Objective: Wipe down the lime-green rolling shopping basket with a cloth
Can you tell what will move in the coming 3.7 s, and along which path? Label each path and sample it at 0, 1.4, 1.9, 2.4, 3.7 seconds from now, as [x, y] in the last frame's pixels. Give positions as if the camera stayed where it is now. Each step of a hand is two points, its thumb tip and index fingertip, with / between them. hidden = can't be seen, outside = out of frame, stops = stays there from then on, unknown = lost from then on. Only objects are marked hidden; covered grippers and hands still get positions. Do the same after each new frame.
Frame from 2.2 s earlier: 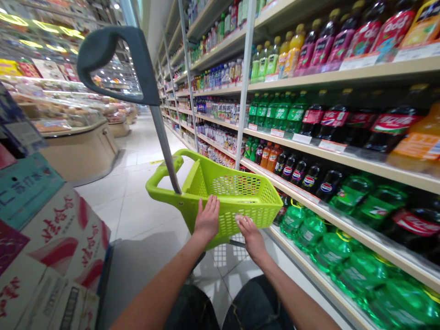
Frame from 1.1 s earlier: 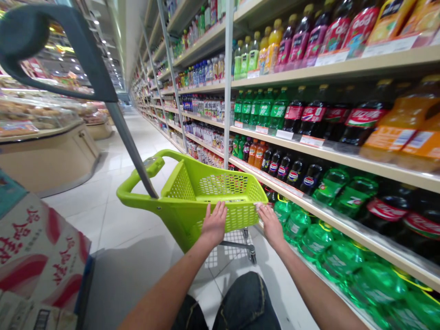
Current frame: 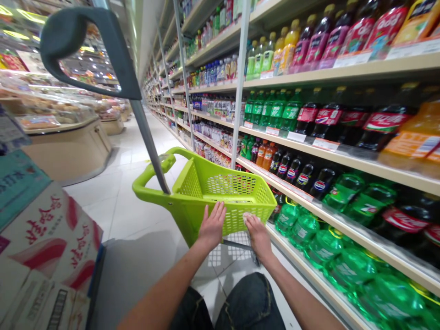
small whitish cloth: [247, 216] [201, 214] [173, 204] [177, 195] [154, 139]
left hand: [220, 223]/[227, 209] [178, 234]/[184, 214] [152, 211]/[152, 190] [157, 214]/[155, 192] [162, 204]/[162, 192]
right hand: [252, 229]/[243, 217] [209, 228]/[198, 219] [182, 222]/[169, 216] [181, 206]/[171, 195] [165, 164]/[147, 158]

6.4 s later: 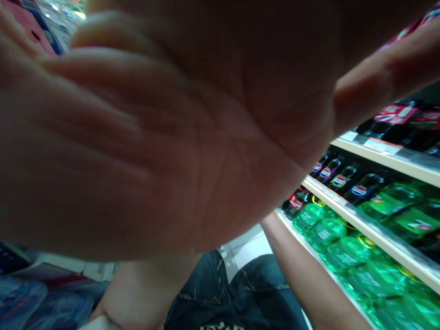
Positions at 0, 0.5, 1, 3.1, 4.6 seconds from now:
lime-green rolling shopping basket: hidden [263, 178] [240, 178] [249, 180] [245, 198]

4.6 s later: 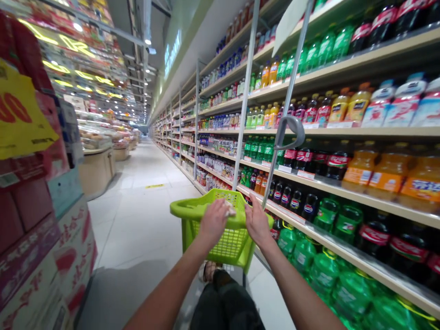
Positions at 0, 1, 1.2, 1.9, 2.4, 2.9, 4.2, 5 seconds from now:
small whitish cloth: [228, 210] [216, 205] [243, 215] [211, 210] [225, 211] [242, 215] [201, 208] [206, 206]
left hand: [225, 215]/[230, 209] [218, 212]/[224, 203] [231, 217]/[239, 209] [211, 215]/[217, 203] [221, 216]/[227, 206] [230, 216]/[235, 207] [196, 213]/[204, 206] [204, 211]/[213, 203]
right hand: [247, 206]/[248, 194] [253, 211]/[252, 199] [252, 214]/[251, 202] [250, 215]/[248, 205] [250, 216]/[248, 205] [251, 217]/[249, 206] [259, 211]/[253, 204] [254, 211]/[250, 203]

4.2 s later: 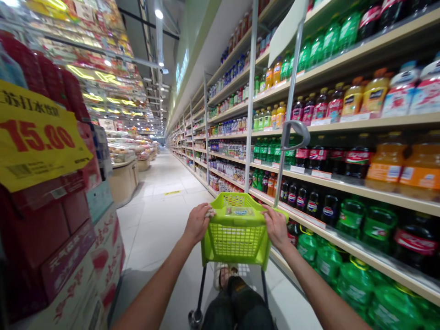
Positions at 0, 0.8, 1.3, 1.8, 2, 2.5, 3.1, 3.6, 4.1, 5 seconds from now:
lime-green rolling shopping basket: [235, 227] [235, 226] [232, 222] [228, 223] [224, 220] [224, 226] [225, 235] stops
small whitish cloth: [210, 212] [214, 209] [229, 214] [224, 214] [243, 215] [252, 219] [230, 225] [226, 228] [208, 229] [197, 228]
left hand: [205, 216]/[212, 210] [213, 215]/[220, 207] [227, 215]/[231, 211] [220, 216]/[226, 211] [239, 219]/[246, 212] [245, 225]/[252, 217] [231, 229]/[237, 221] [225, 234]/[231, 224] [207, 235]/[215, 224] [199, 232]/[203, 226]
right hand: [267, 214]/[261, 206] [262, 214]/[257, 205] [257, 207]/[254, 200] [249, 211]/[243, 204] [250, 212]/[244, 205] [268, 218]/[261, 214] [272, 221]/[267, 219] [263, 227]/[257, 225] [266, 229]/[261, 226] [268, 230]/[263, 226]

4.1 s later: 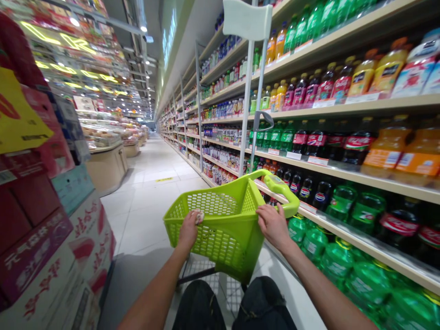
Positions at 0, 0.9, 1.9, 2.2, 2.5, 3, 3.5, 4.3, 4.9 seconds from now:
small whitish cloth: [199, 216] [188, 216] [187, 220] [190, 221] [212, 222] [226, 222] [226, 222] [286, 194] [297, 203]
left hand: [198, 223]/[206, 212] [190, 220]/[194, 214] [185, 227]/[187, 215] [188, 229]/[190, 217] [199, 230]/[206, 216] [221, 227]/[226, 213] [226, 221]/[227, 219] [205, 235]/[207, 216] [209, 236]/[207, 216]
right hand: [260, 217]/[255, 214] [262, 217]/[257, 213] [261, 222]/[255, 213] [263, 223]/[256, 213] [261, 224]/[257, 212] [234, 234]/[225, 214] [223, 229]/[223, 219] [283, 201]/[275, 194] [297, 215]/[289, 203]

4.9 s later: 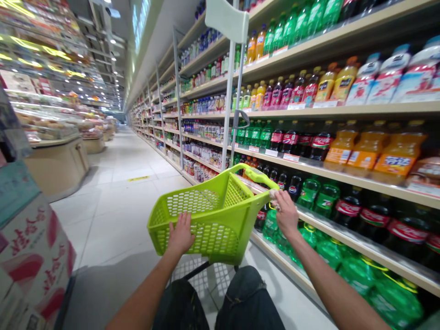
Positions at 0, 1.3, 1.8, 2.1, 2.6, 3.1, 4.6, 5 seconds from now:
small whitish cloth: [274, 195] [256, 211] [251, 207] [227, 218] [229, 226] [206, 231] [207, 237] [217, 230]
left hand: [191, 234]/[189, 214] [192, 238]/[193, 216] [193, 239]/[192, 216] [192, 240]/[192, 217] [193, 241]/[193, 218] [169, 247]/[175, 224] [175, 239]/[187, 221] [185, 236]/[196, 222]
right hand: [274, 206]/[267, 195] [264, 220]/[255, 209] [254, 216]/[247, 206] [230, 225]/[222, 220] [236, 230]/[226, 226] [209, 240]/[200, 235] [209, 240]/[201, 236] [219, 235]/[211, 231]

